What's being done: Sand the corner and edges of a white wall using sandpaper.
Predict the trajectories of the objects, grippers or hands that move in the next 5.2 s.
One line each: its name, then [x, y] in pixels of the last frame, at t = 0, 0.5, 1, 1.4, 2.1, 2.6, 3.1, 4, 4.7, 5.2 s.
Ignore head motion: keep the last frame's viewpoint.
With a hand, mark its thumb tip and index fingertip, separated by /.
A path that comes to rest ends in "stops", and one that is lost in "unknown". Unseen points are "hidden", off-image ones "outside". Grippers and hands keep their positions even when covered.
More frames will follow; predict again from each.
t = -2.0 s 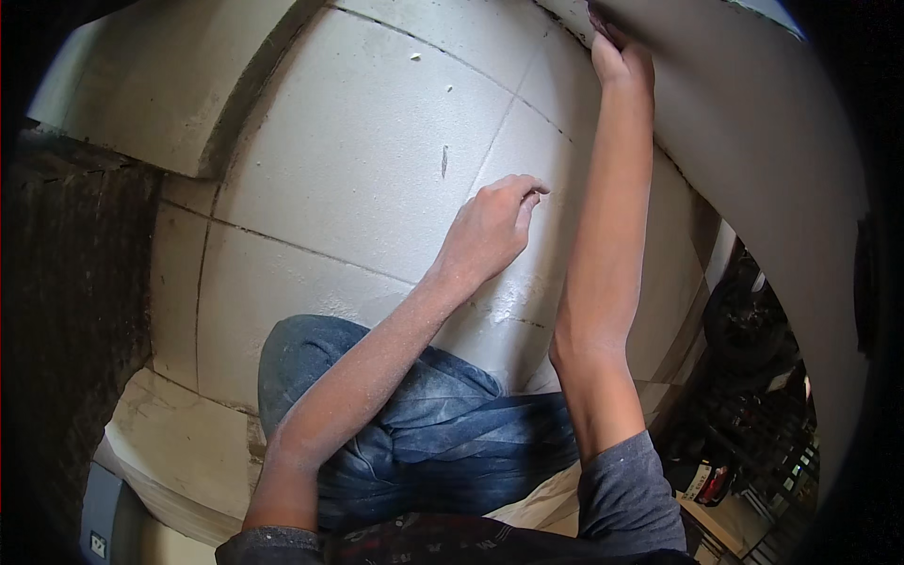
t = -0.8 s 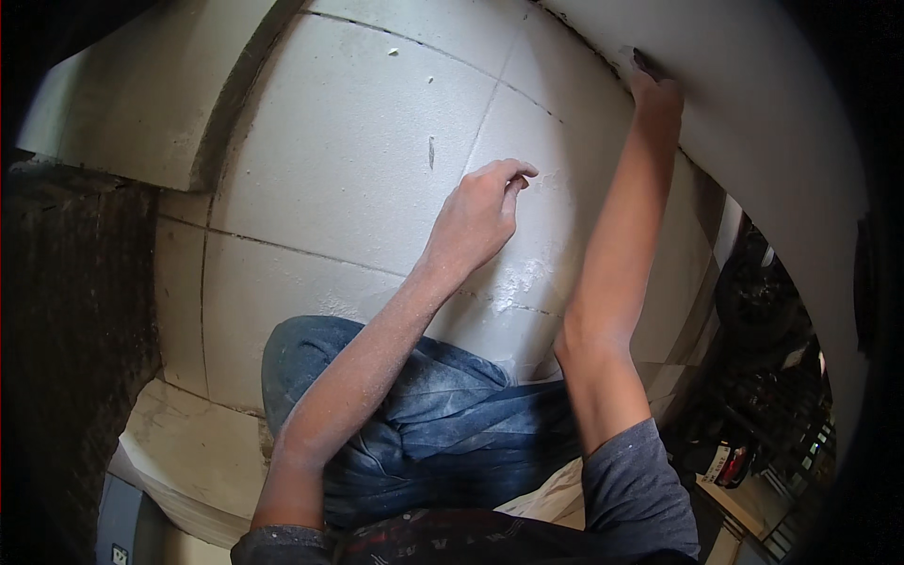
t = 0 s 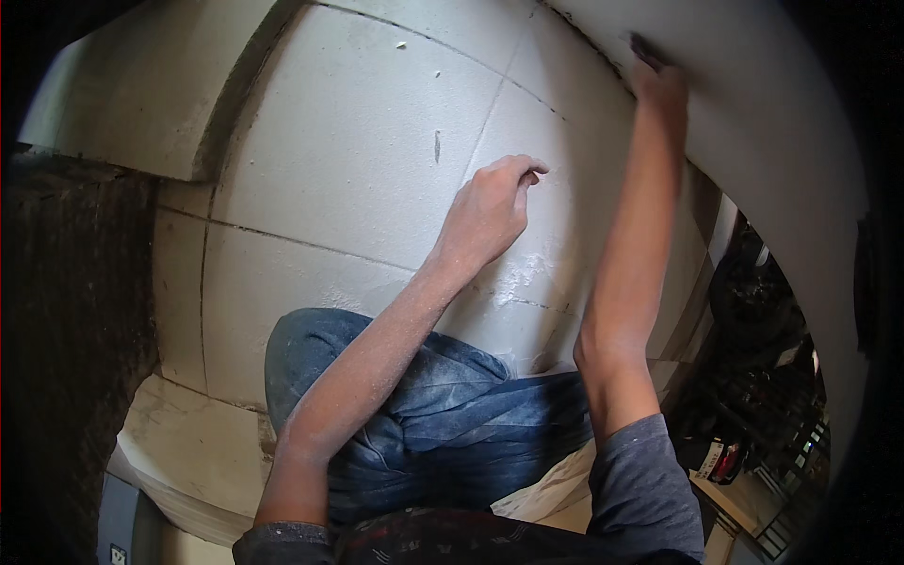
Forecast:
reddish-brown sandpaper piece: hidden [645, 52] [595, 3] [606, 24] [562, 258] [539, 338] [569, 336] [651, 314] [641, 324] [656, 355]
left hand: [526, 182]/[536, 172] [524, 180]/[537, 167] [521, 182]/[537, 167] [519, 181]/[537, 168] [527, 226]/[517, 194] [519, 340]/[509, 320] [547, 352]/[534, 323] [650, 343]/[629, 286] [671, 340]/[619, 304] [636, 352]/[693, 347]

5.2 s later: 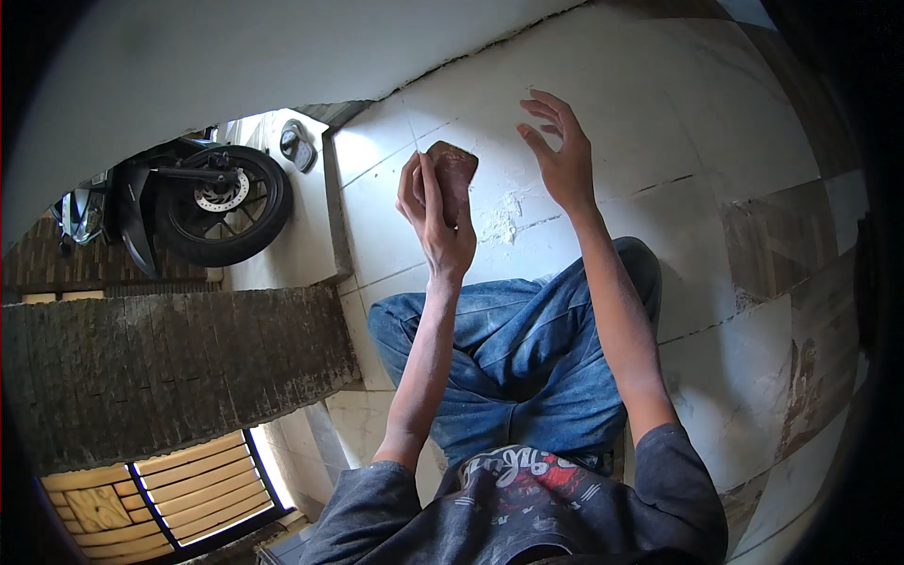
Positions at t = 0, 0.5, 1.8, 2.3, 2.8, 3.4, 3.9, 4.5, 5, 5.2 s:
reddish-brown sandpaper piece: [452, 179] [461, 175] [467, 198] [471, 189] [484, 206] [535, 4] outside [521, 0] outside outside
left hand: [454, 190]/[427, 155] [449, 181]/[470, 187] [430, 197]/[421, 185] [435, 179]/[427, 176] [433, 204]/[432, 196] [373, 281]/[367, 277] [373, 280]/[372, 280] stops
right hand: [519, 130]/[536, 96] [468, 182]/[477, 120] [476, 191]/[456, 162] [471, 193]/[456, 164] [488, 194]/[473, 175] [536, 16]/outside [528, 7]/outside [512, 19]/outside [512, 7]/outside [517, 4]/outside

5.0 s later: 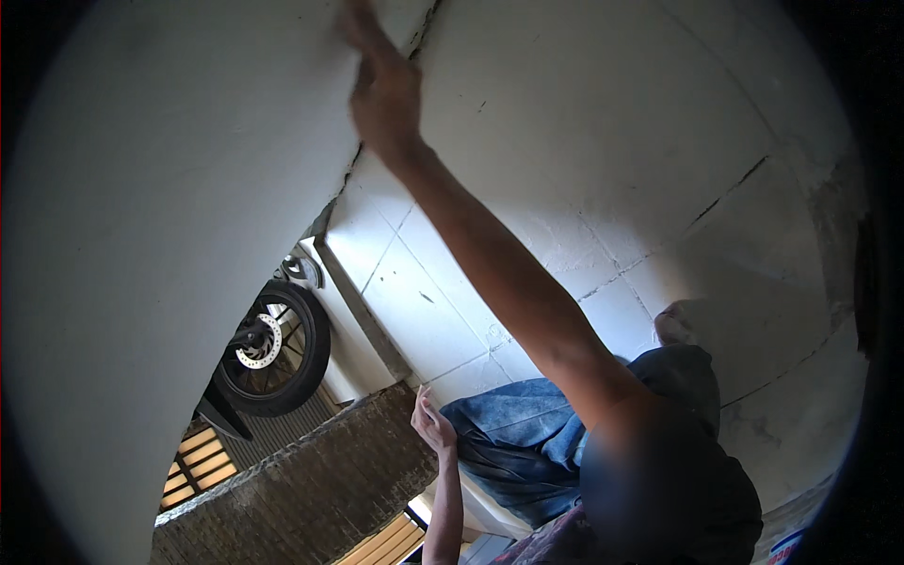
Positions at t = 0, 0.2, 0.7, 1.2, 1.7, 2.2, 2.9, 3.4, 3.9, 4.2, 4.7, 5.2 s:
reddish-brown sandpaper piece: [349, 25] [308, 3] [411, 50] [377, 18] [406, 20] [370, 55] [348, 77] [338, 96] [316, 70] [342, 39] [351, 67] outside
right hand: [346, 51]/[299, 19] [352, 36]/outside [397, 46]/[393, 13] [399, 28]/outside [396, 18]/outside [374, 57]/[371, 33] [340, 105]/[351, 61] [330, 113]/[345, 79] [331, 117]/[339, 60] [334, 99]/[335, 70] [346, 98]/[360, 62] outside

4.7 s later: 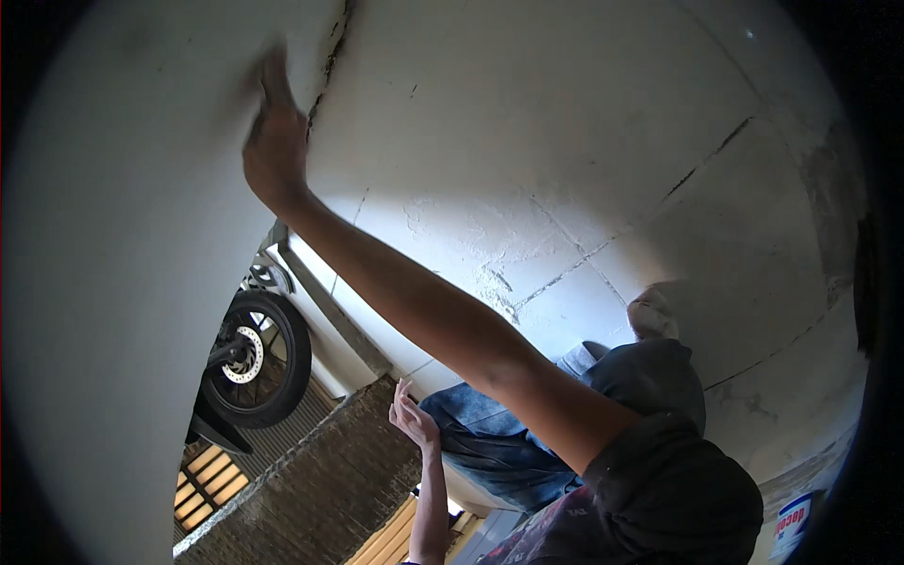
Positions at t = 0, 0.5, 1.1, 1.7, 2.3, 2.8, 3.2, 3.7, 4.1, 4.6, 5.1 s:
reddish-brown sandpaper piece: [264, 79] outside hidden hidden outside outside [197, 18] [202, 78] [224, 175] [210, 186] [195, 199]
left hand: [403, 398]/[411, 385] [403, 397]/[413, 385] [402, 401]/[413, 388] [402, 400]/[413, 387] [403, 401]/[412, 384] [401, 407]/[411, 385] [399, 415]/[411, 387] [397, 420]/[408, 389] [395, 425]/[405, 393] [394, 432]/[403, 399] [392, 434]/[401, 401]
right hand: [263, 114]/[275, 71] outside unknown

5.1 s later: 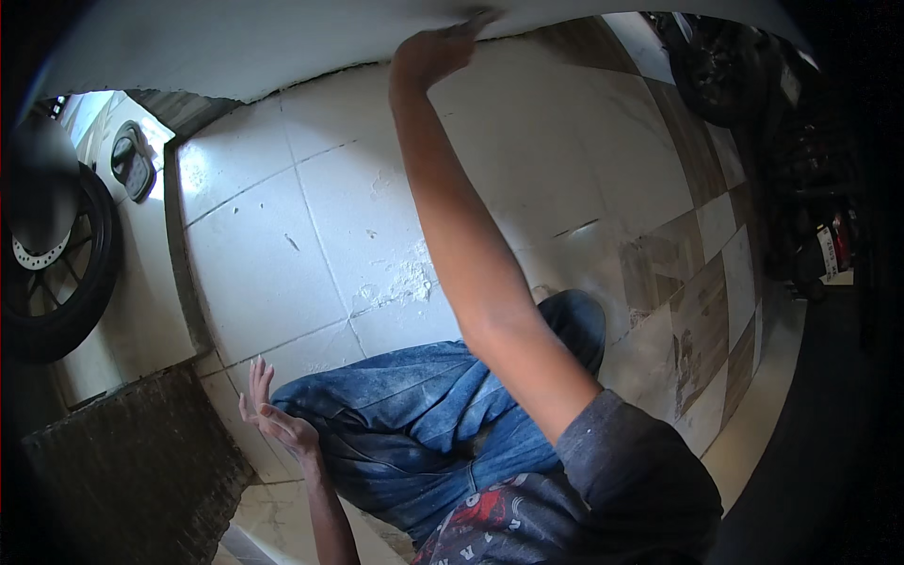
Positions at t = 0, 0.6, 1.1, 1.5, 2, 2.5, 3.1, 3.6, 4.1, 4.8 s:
reddish-brown sandpaper piece: [473, 23] [492, 17] [506, 13] outside outside outside outside [486, 4] outside [679, 30]
right hand: [479, 8]/outside [489, 2]/outside [501, 10]/[544, 3] outside outside outside outside outside outside [637, 37]/[646, 3]

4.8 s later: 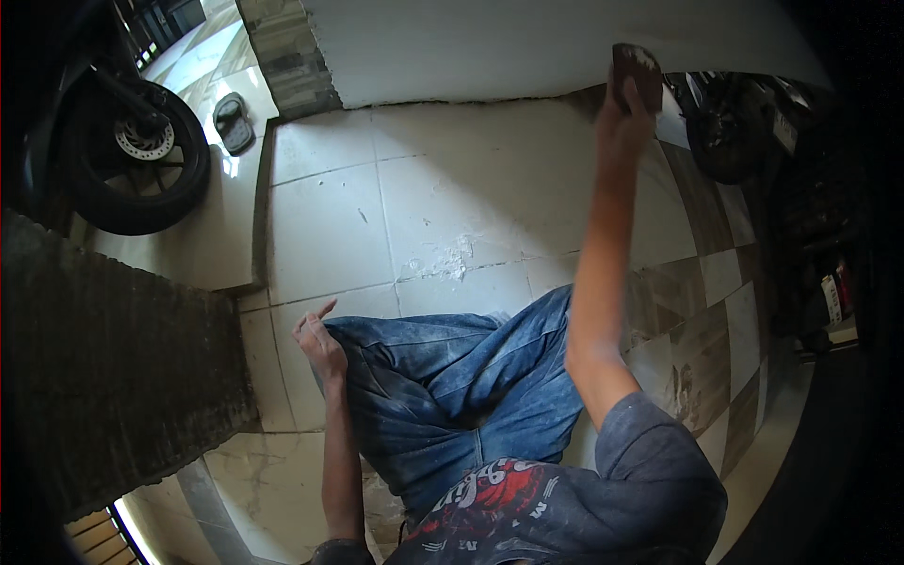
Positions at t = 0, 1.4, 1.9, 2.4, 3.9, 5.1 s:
reddish-brown sandpaper piece: [637, 78] [486, 265] [463, 274] [465, 268] [432, 34] [415, 94]
left hand: [312, 316]/[328, 298] [480, 262]/[488, 270] [461, 273]/[464, 282] [457, 266]/[457, 283] [384, 229]/[358, 206] [413, 246]/[419, 229]
right hand: [610, 85]/[619, 64] [514, 273]/[523, 242] [491, 274]/[506, 246] [487, 276]/[503, 236] [437, 53]/[416, 37] [428, 78]/[423, 78]

